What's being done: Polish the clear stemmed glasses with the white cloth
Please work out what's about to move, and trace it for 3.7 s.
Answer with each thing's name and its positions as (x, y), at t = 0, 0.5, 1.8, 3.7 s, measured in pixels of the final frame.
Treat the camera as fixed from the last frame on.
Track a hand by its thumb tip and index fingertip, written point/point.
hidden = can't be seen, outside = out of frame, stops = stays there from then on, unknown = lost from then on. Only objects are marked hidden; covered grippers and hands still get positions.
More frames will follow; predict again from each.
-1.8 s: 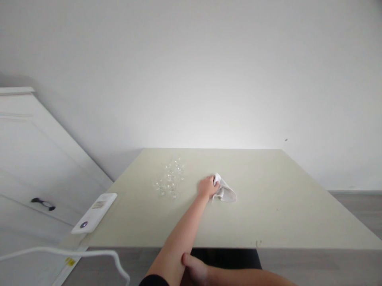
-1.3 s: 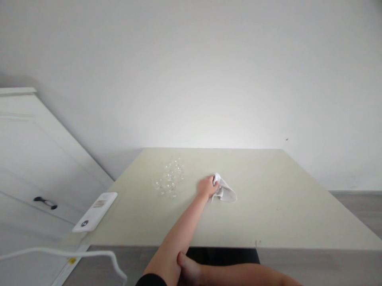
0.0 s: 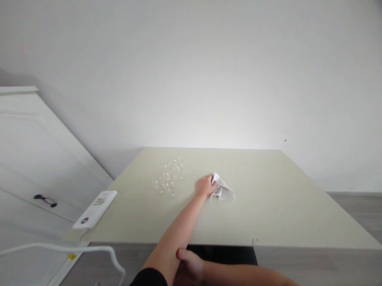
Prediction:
white cloth: (221, 189) (222, 189) (219, 181) (221, 185)
left hand: (215, 181)/(212, 181) (216, 181)/(212, 181) (212, 187)/(216, 185) (225, 208)/(234, 200)

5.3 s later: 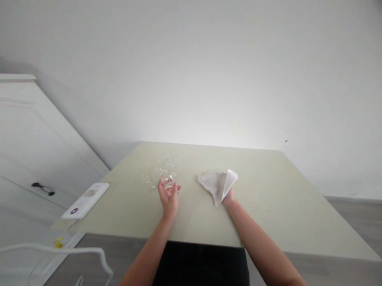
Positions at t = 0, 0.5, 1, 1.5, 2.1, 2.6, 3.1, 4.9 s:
white cloth: (218, 184) (215, 186) (215, 188) (221, 189) (219, 188) (211, 189) (208, 189) (214, 193)
clear stemmed glass: (168, 183) (205, 184) (204, 186) (209, 188) (208, 187) (205, 185) hidden (208, 189)
left hand: (177, 183)/(166, 177) (208, 188)/(210, 183) (208, 187)/(210, 183) (210, 185)/(214, 179) (211, 185)/(213, 181) (208, 184)/(209, 182) (207, 184)/(206, 184) (207, 186)/(208, 186)
right hand: (226, 177)/(216, 178) (214, 180)/(215, 176) (212, 183)/(212, 179) (217, 180)/(214, 181) (217, 181)/(214, 180) (213, 184)/(212, 180) (210, 190)/(209, 181) (209, 192)/(211, 188)

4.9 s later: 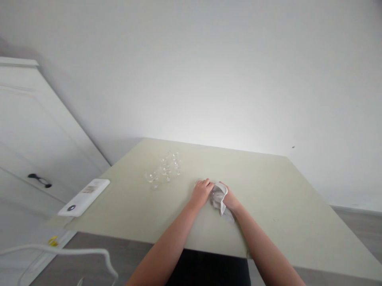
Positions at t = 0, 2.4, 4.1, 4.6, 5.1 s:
white cloth: (218, 197) (225, 191) (217, 199) stops
clear stemmed glass: (211, 192) (205, 177) (206, 180) stops
left hand: (211, 189)/(212, 189) (213, 182)/(206, 175) stops
right hand: (214, 195)/(216, 192) (220, 186)/(218, 182) (214, 192)/(213, 192) (214, 191)/(211, 195) (216, 189)/(212, 193)

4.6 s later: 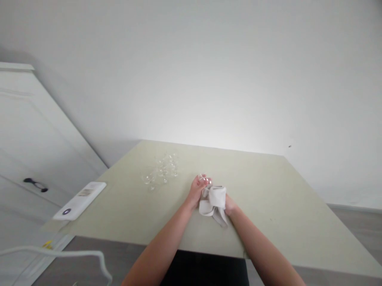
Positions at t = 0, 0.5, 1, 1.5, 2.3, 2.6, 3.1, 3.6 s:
white cloth: (215, 203) (215, 201) (212, 196) (208, 209) stops
clear stemmed glass: (205, 184) (206, 182) (200, 176) (199, 173) (212, 169) (214, 169) (214, 167) (219, 167)
left hand: (208, 181)/(206, 177) (209, 181)/(206, 175) (205, 178)/(196, 169) (204, 176)/(196, 165) (212, 189)/(212, 183) (212, 188)/(213, 179) (215, 188)/(214, 177) (218, 190)/(217, 178)
right hand: (211, 191)/(209, 195) (213, 189)/(209, 194) (211, 189)/(209, 186) (205, 203)/(206, 206) unknown

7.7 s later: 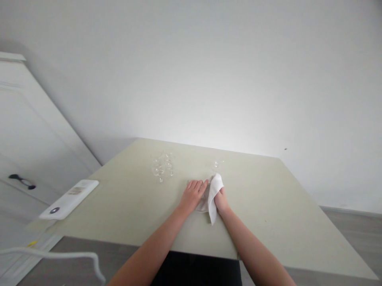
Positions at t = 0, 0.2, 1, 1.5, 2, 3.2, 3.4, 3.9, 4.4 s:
white cloth: (213, 196) (211, 198) (206, 202) (206, 202) (208, 203) (203, 195) (205, 193) (207, 209) (207, 207)
left hand: (201, 191)/(208, 182) (200, 192)/(206, 183) (197, 189)/(199, 186) (196, 189)/(198, 186) (198, 190)/(199, 188) (196, 189)/(196, 186) (195, 188)/(195, 185) (199, 192)/(201, 191) (200, 194)/(203, 192)
right hand: (210, 187)/(208, 183) (208, 190)/(207, 185) (203, 200)/(202, 190) (203, 201)/(201, 190) (206, 195)/(203, 190) (205, 199)/(200, 186) (208, 191)/(204, 183) (203, 195)/(200, 191) (204, 197)/(201, 194)

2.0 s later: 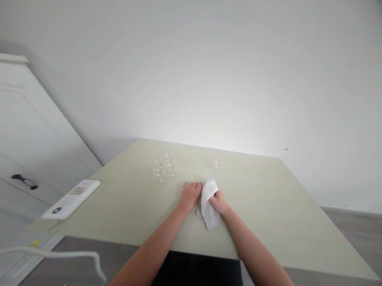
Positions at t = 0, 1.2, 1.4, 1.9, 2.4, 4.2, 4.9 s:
white cloth: (208, 203) (203, 195) (206, 193) (208, 209) (207, 208) (209, 200) (204, 204)
clear stemmed glass: (199, 191) (197, 190) (200, 188) (202, 193) (203, 193) (199, 185) (197, 183)
left hand: (199, 190)/(200, 188) (197, 189)/(197, 187) (195, 188)/(196, 186) (199, 192)/(201, 191) (200, 194)/(203, 193) (198, 184)/(196, 182) (204, 187)/(200, 182)
right hand: (206, 195)/(204, 191) (206, 199)/(201, 186) (208, 192)/(204, 183) (204, 195)/(201, 191) (205, 198)/(202, 194) (213, 186)/(208, 182) (200, 199)/(199, 195)

